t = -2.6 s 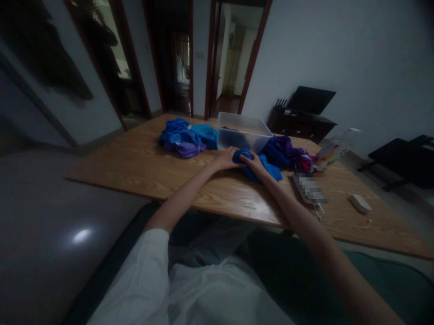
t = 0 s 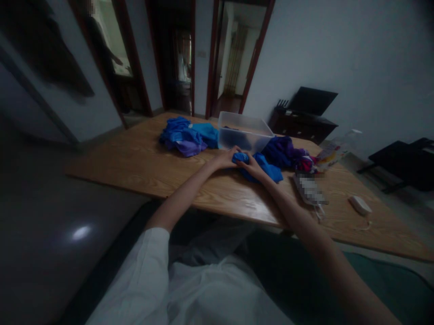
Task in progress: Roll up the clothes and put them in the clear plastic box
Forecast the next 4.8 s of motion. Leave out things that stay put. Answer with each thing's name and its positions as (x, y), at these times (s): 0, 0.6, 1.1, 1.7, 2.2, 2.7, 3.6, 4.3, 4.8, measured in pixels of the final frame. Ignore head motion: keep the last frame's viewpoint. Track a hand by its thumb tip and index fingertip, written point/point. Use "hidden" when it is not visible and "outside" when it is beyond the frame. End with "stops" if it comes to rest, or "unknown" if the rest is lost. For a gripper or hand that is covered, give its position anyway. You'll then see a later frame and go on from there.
left hand: (239, 165)/(240, 152) (239, 166)/(238, 154) (239, 166)/(237, 156) (241, 164)/(242, 154) (241, 159)/(242, 152) (241, 151)/(241, 147) (241, 155)/(238, 155) stops
right hand: (238, 161)/(238, 154) (237, 160)/(239, 158) (237, 160)/(239, 159) (241, 157)/(241, 155) (245, 153)/(244, 151) (243, 155)/(243, 152) (242, 162)/(242, 155) (241, 159)/(243, 154) (245, 157)/(246, 152)

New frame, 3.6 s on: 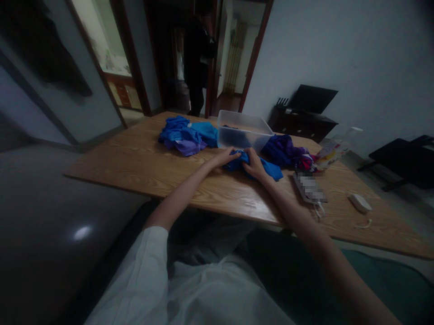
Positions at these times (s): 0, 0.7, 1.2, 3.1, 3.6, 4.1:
left hand: (240, 154)/(238, 153) (236, 154)/(240, 145) (239, 155)/(239, 151) (240, 159)/(241, 149) (237, 160)/(240, 151) (244, 157)/(242, 153)

